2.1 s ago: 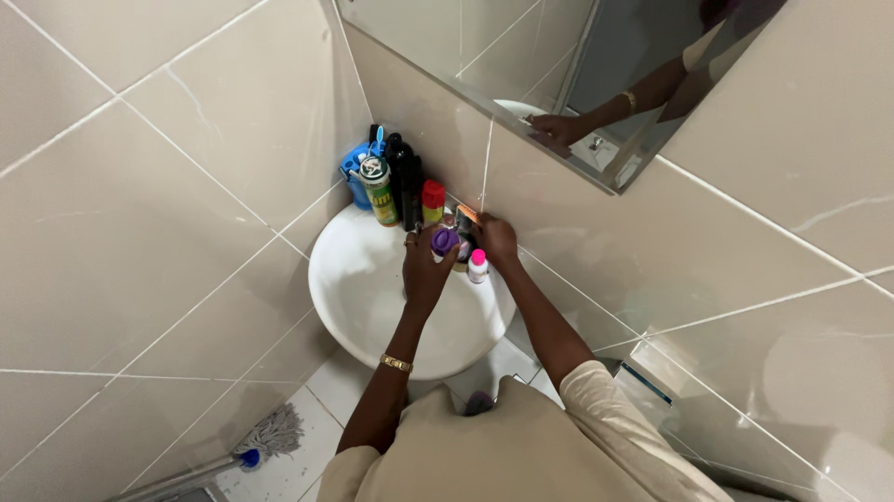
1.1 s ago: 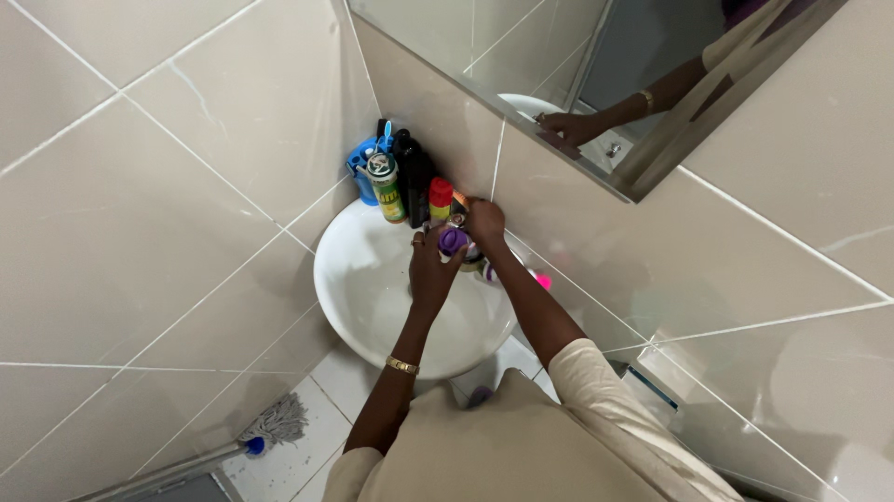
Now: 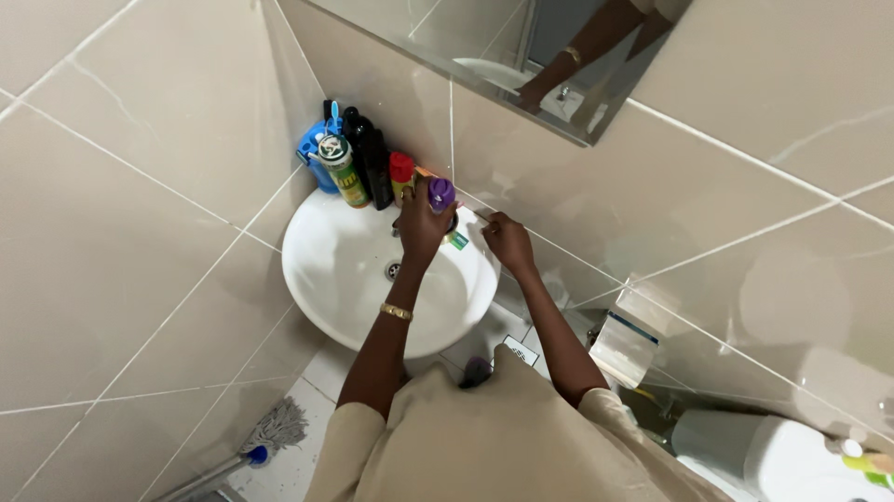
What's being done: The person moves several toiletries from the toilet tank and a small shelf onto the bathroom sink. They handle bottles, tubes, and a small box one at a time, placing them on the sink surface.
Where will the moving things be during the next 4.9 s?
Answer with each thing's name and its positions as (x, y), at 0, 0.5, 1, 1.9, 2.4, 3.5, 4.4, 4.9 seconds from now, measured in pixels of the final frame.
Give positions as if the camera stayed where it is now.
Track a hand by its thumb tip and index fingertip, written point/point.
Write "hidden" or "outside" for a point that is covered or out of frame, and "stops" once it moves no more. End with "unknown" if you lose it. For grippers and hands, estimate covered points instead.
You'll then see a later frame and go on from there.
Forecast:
white bottle with pink cap: (461, 248) (461, 248) (461, 248) (461, 248) (461, 248) (483, 410) (437, 361) (460, 323)
small metal nail clippers: hidden hidden (433, 246) (405, 404) (452, 417) (451, 412) (423, 338) (423, 298)
left hand: (460, 204)/(430, 179) (458, 200)/(427, 174) (435, 241)/(431, 227) (408, 404)/(417, 402) (457, 413)/(464, 414) (461, 412)/(461, 413) (454, 370)/(441, 330) (465, 315)/(460, 292)
right hand: (484, 231)/(490, 219) (478, 250)/(484, 235) (454, 251)/(461, 243) (514, 448)/(512, 444) (468, 438)/(479, 436) (477, 410)/(490, 408) (445, 361)/(457, 335) (460, 321)/(468, 300)

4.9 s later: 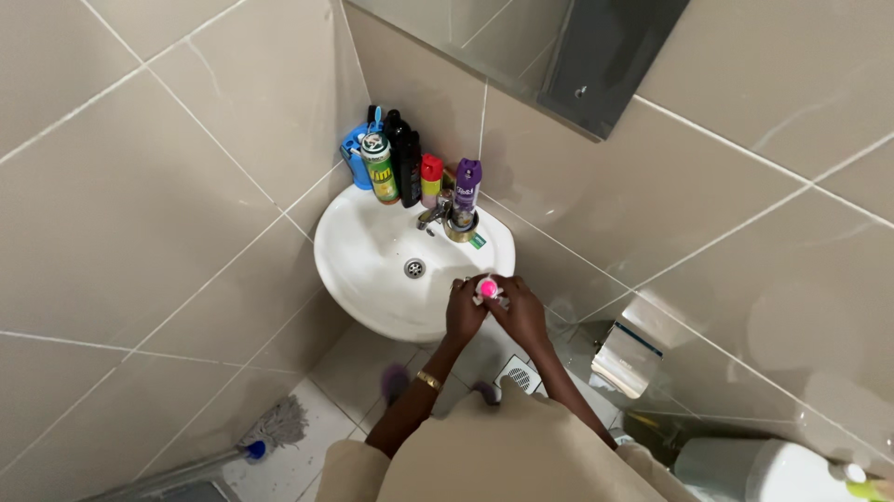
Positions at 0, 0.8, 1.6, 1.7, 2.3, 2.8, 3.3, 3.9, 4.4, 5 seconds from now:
white bottle with pink cap: (487, 291) (496, 221) (494, 209) (494, 209) (494, 209) (494, 209) (494, 209) (487, 216) (504, 200) (497, 192)
small metal nail clippers: (448, 279) (449, 236) (451, 215) (452, 215) (453, 219) (464, 213) hidden hidden hidden hidden
left hand: (488, 300)/(484, 277) (447, 228)/(439, 222) (452, 199)/(449, 204) (451, 200)/(449, 206) (449, 203)/(444, 216) (447, 220)/(451, 223) (452, 217)/(457, 226) (459, 225)/(457, 223) (462, 227)/(461, 222) (467, 232)/(470, 229)
right hand: (485, 298)/(494, 279) (495, 228)/(504, 216) (460, 252)/(467, 246) (460, 244)/(467, 234) (461, 231)/(463, 228) (468, 223)/(471, 218) (466, 237)/(477, 224) (474, 230)/(496, 215) (490, 210)/(504, 204) (488, 204)/(500, 203)

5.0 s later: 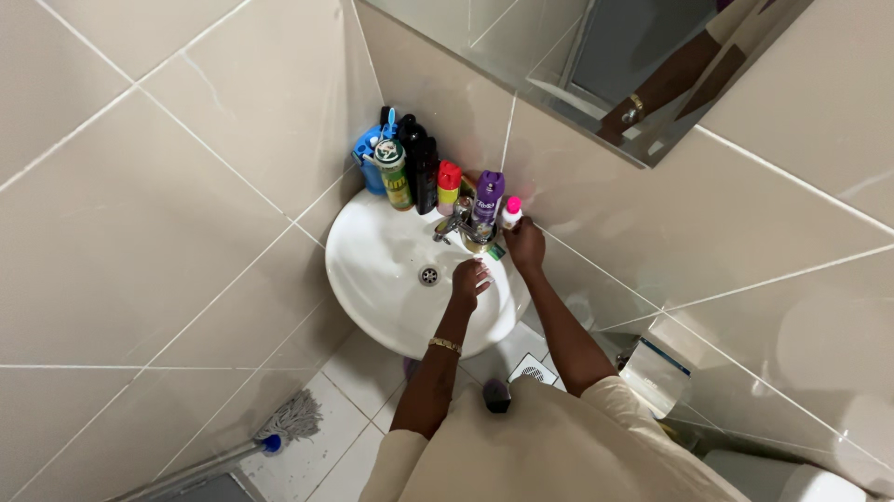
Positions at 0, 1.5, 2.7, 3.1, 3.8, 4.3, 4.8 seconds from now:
white bottle with pink cap: (511, 212) (536, 221) stops
left hand: (480, 258)/(483, 253) (467, 294)/(475, 287) outside outside outside outside outside
right hand: (502, 228)/(514, 226) (565, 307)/(572, 300) outside outside outside outside outside

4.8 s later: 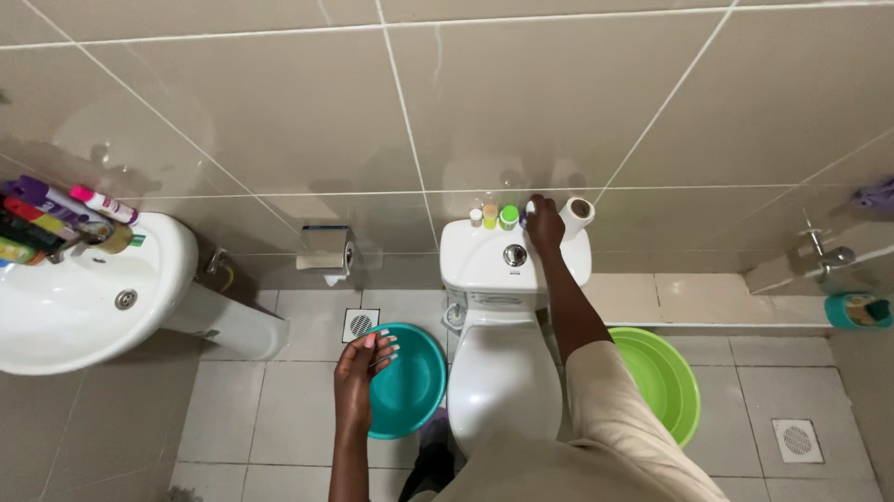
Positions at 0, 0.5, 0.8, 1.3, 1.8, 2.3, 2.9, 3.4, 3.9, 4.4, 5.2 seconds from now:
small purple bottle with white cap: (529, 213) (524, 234) (464, 286) (400, 299) (398, 308) (413, 319) (277, 398) (57, 463) (127, 320) (110, 236) (114, 200)
small jar with green lid: (508, 218) (508, 218) (508, 218) (502, 213) (503, 225) (426, 271) (264, 368) (103, 426) (79, 417) (12, 306) (50, 248)
left hand: (371, 336)/(382, 336) (472, 308)/(456, 287) (490, 300)/(475, 271) (413, 304)/(412, 296) (366, 298)/(400, 290) (392, 298)/(415, 293) (224, 393)/(258, 381) outside/(41, 446) outside/(9, 430) outside outside
right hand: (531, 211)/(532, 195) (529, 230)/(533, 212) (476, 273)/(469, 258) (503, 216)/(500, 201) (498, 227)/(503, 212) (423, 277)/(415, 254) (228, 431)/(210, 400) (5, 500)/(10, 468) (84, 335)/(101, 317) (89, 245)/(91, 229) (100, 210)/(107, 190)

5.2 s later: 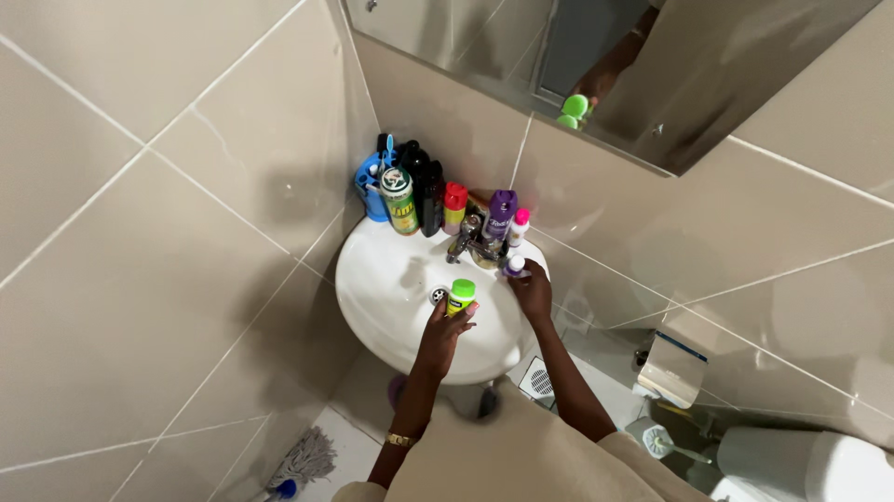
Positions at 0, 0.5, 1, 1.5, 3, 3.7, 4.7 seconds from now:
small purple bottle with white cap: (514, 268) (512, 270) (535, 252) (529, 244) (518, 247) stops
small jar with green lid: (460, 297) (492, 292) (478, 296) (483, 295) (508, 265) (507, 259) (503, 271)
left hand: (471, 308)/(468, 296) (504, 304)/(498, 286) (494, 303)/(486, 289) (499, 305)/(492, 289) (489, 311)/(486, 301) (474, 320)/(479, 312) (493, 380)/(493, 364)
right hand: (509, 279)/(522, 262) (505, 276)/(518, 259) (524, 254)/(541, 247) (524, 252)/(540, 247) (506, 275)/(520, 256) (503, 266)/(522, 259) (669, 443)/(703, 449)

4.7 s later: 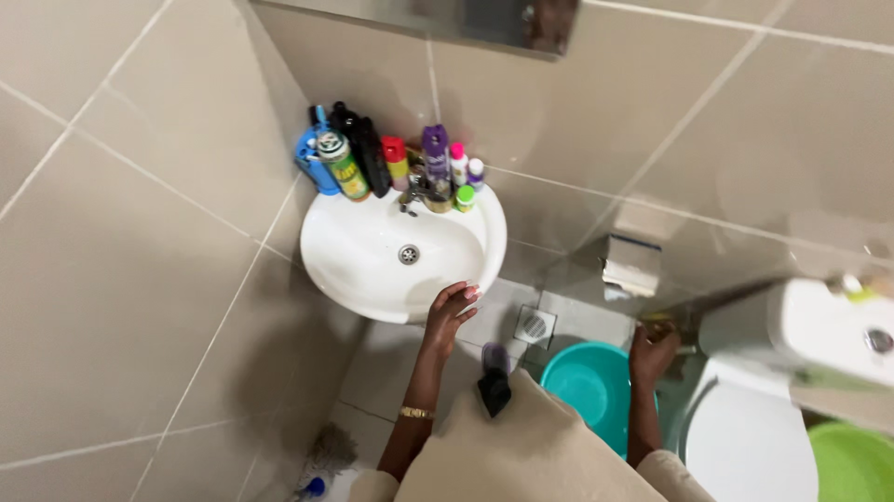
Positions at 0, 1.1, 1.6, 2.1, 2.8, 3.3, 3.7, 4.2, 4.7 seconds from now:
small yellow bottle with beige cap: (862, 293) (862, 293) (862, 293) (850, 306) (675, 395) (617, 429) (583, 437) (636, 423) (660, 429)
tiny clear bottle with white cap: (844, 284) (844, 284) (844, 284) (844, 284) (844, 284) (844, 284) (837, 307) (834, 302) outside
left hand: (467, 295)/(466, 284) (656, 400)/(654, 390) (740, 407)/(729, 391) (712, 400)/(696, 388) (755, 419)/(728, 377) (683, 412)/(669, 408) (638, 430)/(627, 420) (718, 432)/(707, 423) (749, 438)/(730, 415)
right hand: (639, 317)/(670, 314) outside outside outside (742, 400)/(734, 393) (801, 362)/(793, 351) (869, 310)/(891, 305) (874, 302)/(887, 299) outside

